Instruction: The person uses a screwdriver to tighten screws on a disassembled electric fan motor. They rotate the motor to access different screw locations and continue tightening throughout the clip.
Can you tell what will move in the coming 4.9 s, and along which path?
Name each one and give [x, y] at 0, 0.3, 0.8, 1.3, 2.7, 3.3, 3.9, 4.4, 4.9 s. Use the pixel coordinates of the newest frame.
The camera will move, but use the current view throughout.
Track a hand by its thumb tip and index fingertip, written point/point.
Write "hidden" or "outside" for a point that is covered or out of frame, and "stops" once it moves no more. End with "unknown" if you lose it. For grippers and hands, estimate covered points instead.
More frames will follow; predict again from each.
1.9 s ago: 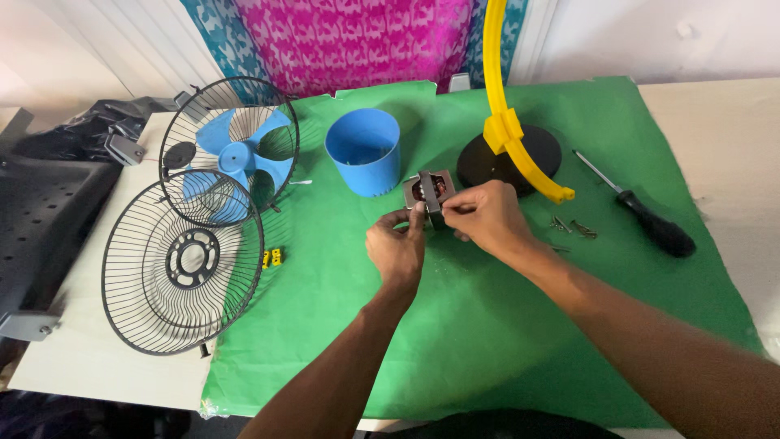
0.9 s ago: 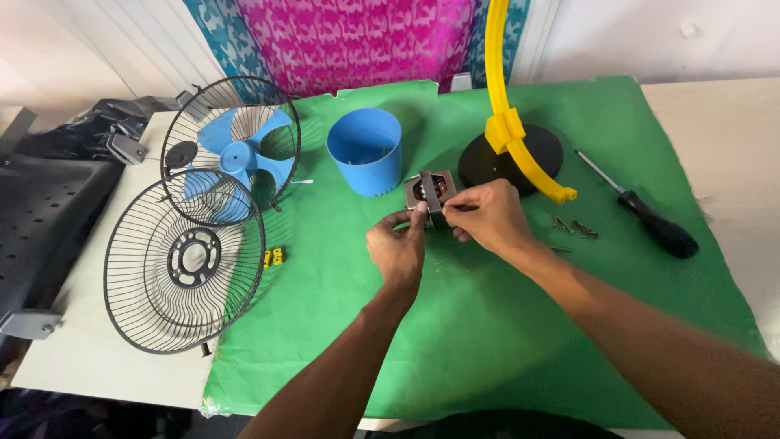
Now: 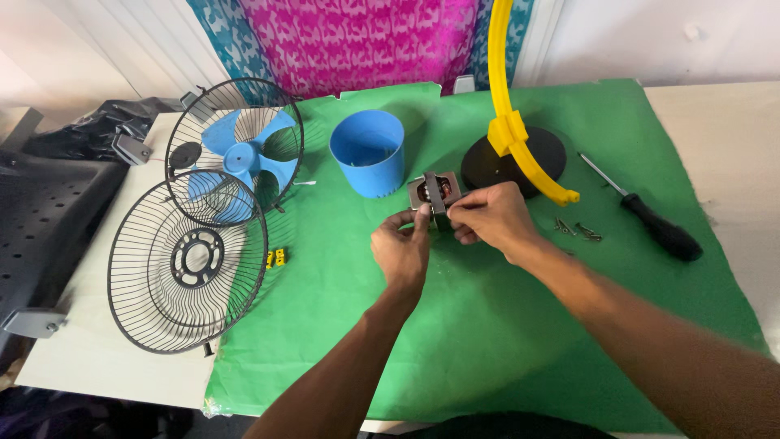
left hand: [427, 210]/[419, 219] [427, 215]/[421, 217] [424, 209]/[420, 214] [428, 209]/[422, 217] [431, 212]/[423, 212] [426, 209]/[421, 219] [418, 210]/[417, 220] [415, 217]/[417, 223] [439, 225]/[438, 220]
right hand: [451, 211]/[450, 212] [452, 205]/[452, 209] [452, 207]/[453, 208] [453, 211]/[452, 210] [455, 205]/[454, 208] [451, 212]/[451, 207] [456, 207]/[454, 207] [461, 204]/[459, 204] [474, 193]/[475, 194]

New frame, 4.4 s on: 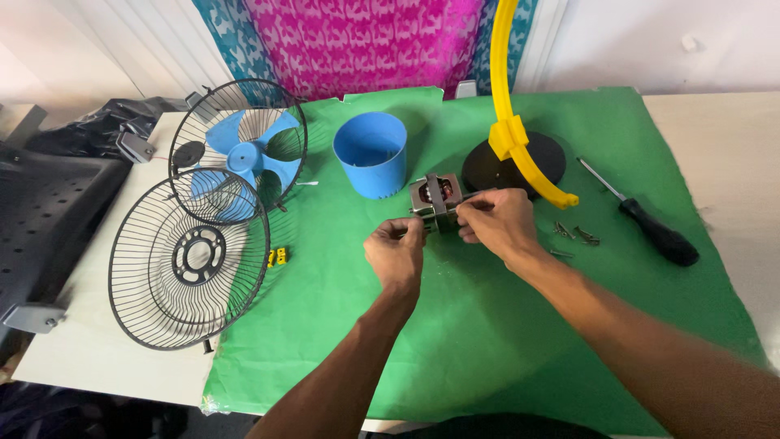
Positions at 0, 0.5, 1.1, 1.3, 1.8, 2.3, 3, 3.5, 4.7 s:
long metal bolt: [450, 212] [461, 209] [504, 230] [490, 265] [462, 250] [463, 246] [468, 248] [473, 251] [507, 239]
left hand: [416, 220]/[418, 225] [439, 228]/[438, 223] [425, 252]/[427, 247] [433, 258]/[432, 257] [452, 250]/[452, 252] [458, 245]/[453, 242] [461, 249]/[461, 244] [471, 253]/[461, 241] [436, 226]/[425, 221]
right hand: [461, 208]/[459, 208] [474, 197]/[475, 198] [505, 221]/[497, 221] [498, 254]/[489, 254] [470, 245]/[464, 243] [473, 242]/[468, 239] [474, 248]/[474, 236] [482, 248]/[472, 249] [495, 227]/[491, 221]

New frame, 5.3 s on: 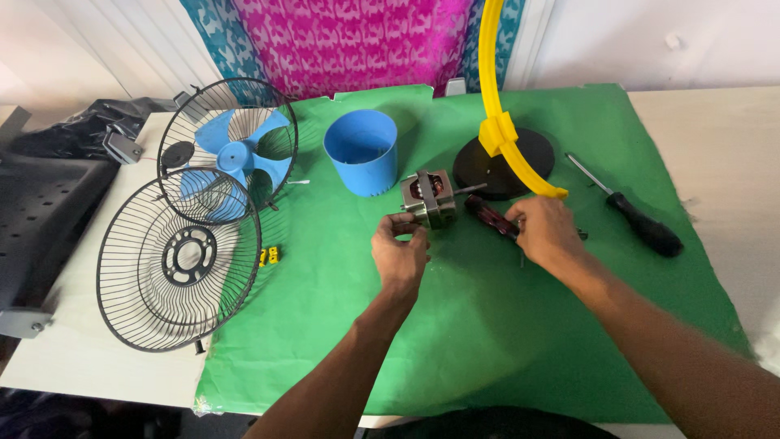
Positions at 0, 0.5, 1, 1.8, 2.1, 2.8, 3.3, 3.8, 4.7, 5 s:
red-handled screwdriver: [501, 224] [501, 224] [501, 224] [501, 224] [501, 224] [501, 224] [501, 224] [492, 217] [506, 215] [529, 242]
left hand: [422, 229]/[412, 220] [416, 230]/[404, 220] [422, 219]/[392, 195] [434, 188]/[406, 185] [432, 194]/[401, 185] [431, 238]/[395, 188] [435, 240]/[406, 186] [424, 242]/[398, 212] [462, 248]/[452, 236] [477, 244]/[461, 224]
right hand: [520, 232]/[510, 217] [523, 235]/[510, 217] [510, 222]/[501, 211] [438, 191]/[442, 192] [442, 201]/[433, 188] [439, 243]/[441, 187] [463, 245]/[454, 198] [502, 231]/[500, 205] [510, 233]/[528, 226] [507, 211]/[512, 218]

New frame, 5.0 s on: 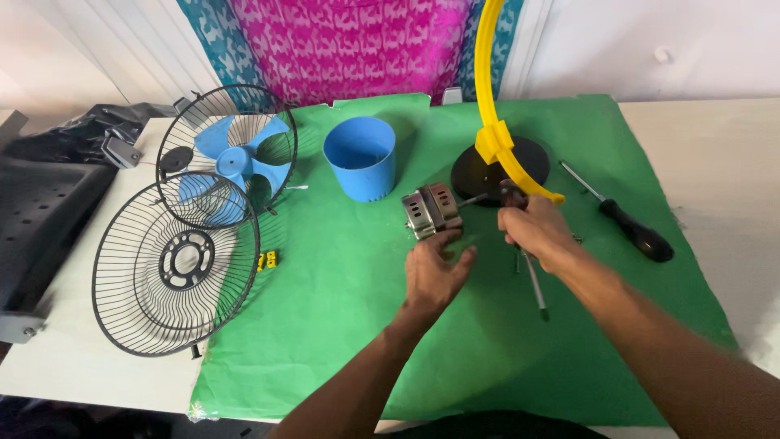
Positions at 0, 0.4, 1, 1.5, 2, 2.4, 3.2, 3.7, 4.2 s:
red-handled screwdriver: [525, 248] [495, 238] [474, 251] [467, 235] [470, 226] [453, 231] [500, 248] [531, 234] [498, 261]
left hand: [474, 250]/[458, 231] [474, 263]/[476, 262] [443, 260]/[450, 256] [422, 224]/[412, 223] [438, 232]/[411, 214] [418, 231]/[400, 214] [413, 224]/[402, 208] [415, 220]/[401, 208] [416, 228]/[405, 208]
right hand: [503, 218]/[508, 225] [500, 203]/[504, 206] [459, 260]/[451, 248] [467, 243]/[464, 242] [471, 232]/[468, 222] [463, 236]/[461, 244] [451, 238]/[452, 250] [463, 236]/[455, 232] [447, 227]/[448, 243]

